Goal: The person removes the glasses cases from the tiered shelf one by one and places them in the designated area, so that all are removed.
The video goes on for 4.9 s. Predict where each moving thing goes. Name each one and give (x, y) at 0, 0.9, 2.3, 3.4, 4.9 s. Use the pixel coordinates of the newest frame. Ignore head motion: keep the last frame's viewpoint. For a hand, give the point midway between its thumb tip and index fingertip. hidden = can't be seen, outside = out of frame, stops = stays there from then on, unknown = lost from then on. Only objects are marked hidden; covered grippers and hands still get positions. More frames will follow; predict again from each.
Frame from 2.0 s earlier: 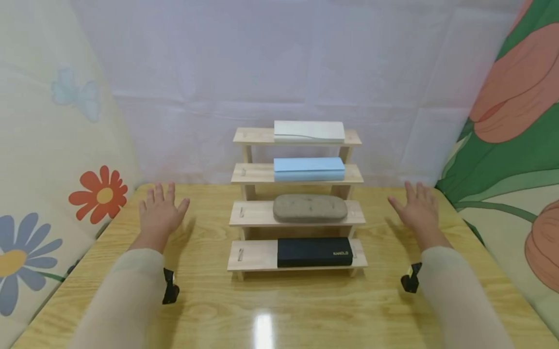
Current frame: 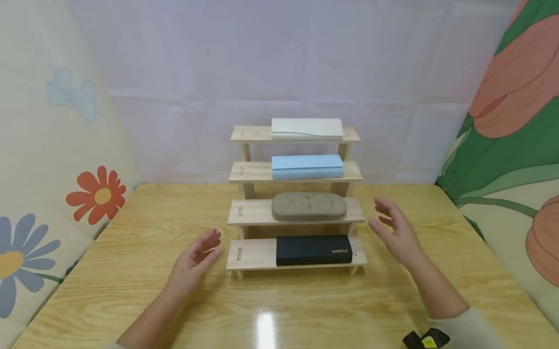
black rectangular glasses case: (314, 250) (314, 250) (314, 250) (326, 247) (390, 223)
left hand: (204, 238) (216, 258) stops
right hand: (352, 208) (328, 234) (299, 250) (313, 249) (375, 228)

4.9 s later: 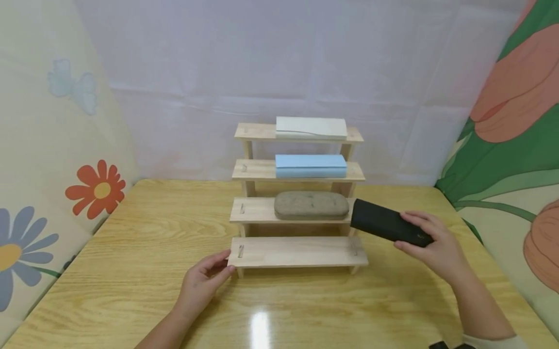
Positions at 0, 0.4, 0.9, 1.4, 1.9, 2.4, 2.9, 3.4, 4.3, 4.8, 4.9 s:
black rectangular glasses case: (391, 224) (407, 220) (416, 223) (417, 233) (416, 237) (415, 236) (414, 236) (416, 236) (418, 231) (415, 223) (414, 222)
right hand: (377, 228) (392, 224) (401, 228) (402, 235) (399, 237) (397, 237) (396, 237) (403, 241) (413, 235) (411, 227) (410, 225)

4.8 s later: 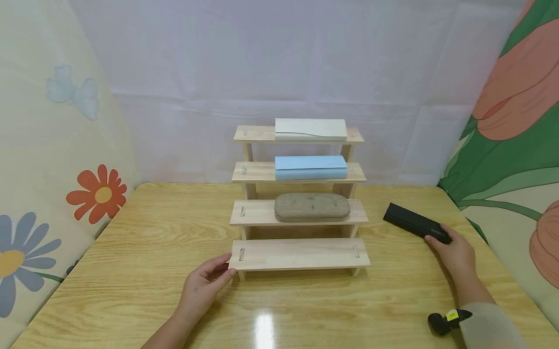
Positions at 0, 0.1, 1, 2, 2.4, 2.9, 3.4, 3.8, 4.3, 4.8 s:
right hand: (414, 227) (414, 226) (414, 218) (416, 214) (412, 211) (400, 205) (386, 204) (372, 204) (350, 206) (332, 206)

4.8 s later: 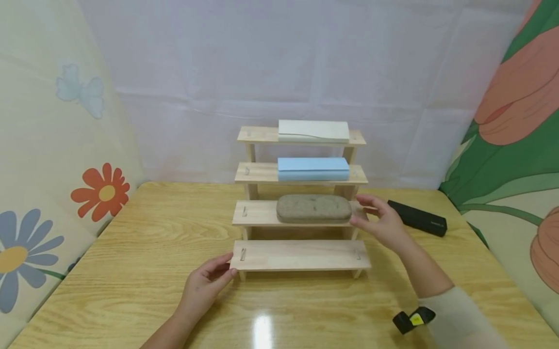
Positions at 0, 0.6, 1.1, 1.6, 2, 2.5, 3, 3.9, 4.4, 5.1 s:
taupe oval glasses case: (314, 208) (314, 208) (314, 208) (314, 209) (314, 209) (315, 208) (323, 207) (355, 203) (373, 201) (397, 202)
right hand: (334, 207) (317, 207) (307, 205) (301, 206) (299, 206) (300, 206) (308, 205) (341, 201) (358, 199) (383, 201)

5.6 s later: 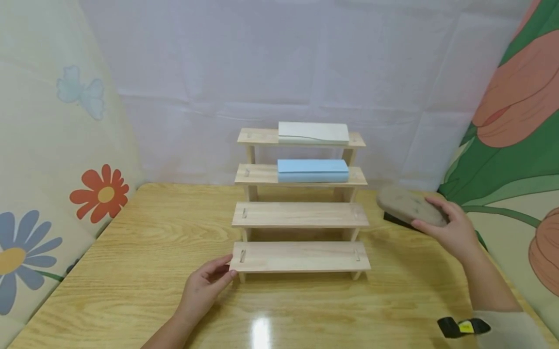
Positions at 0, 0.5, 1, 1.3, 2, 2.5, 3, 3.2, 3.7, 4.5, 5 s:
taupe oval glasses case: (413, 209) (416, 218) (416, 225) (415, 230) (413, 236) (413, 237) (413, 236) (412, 236) (415, 236) (418, 235) (418, 232)
right hand: (398, 207) (402, 217) (400, 225) (399, 228) (397, 234) (396, 235) unknown

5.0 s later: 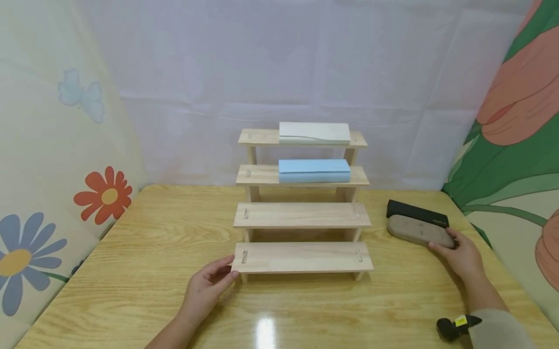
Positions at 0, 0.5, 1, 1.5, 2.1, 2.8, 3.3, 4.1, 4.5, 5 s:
right hand: (418, 233) (421, 229) (424, 228) (423, 226) (411, 212) (392, 198) (378, 187) (353, 173) (341, 169) (328, 165)

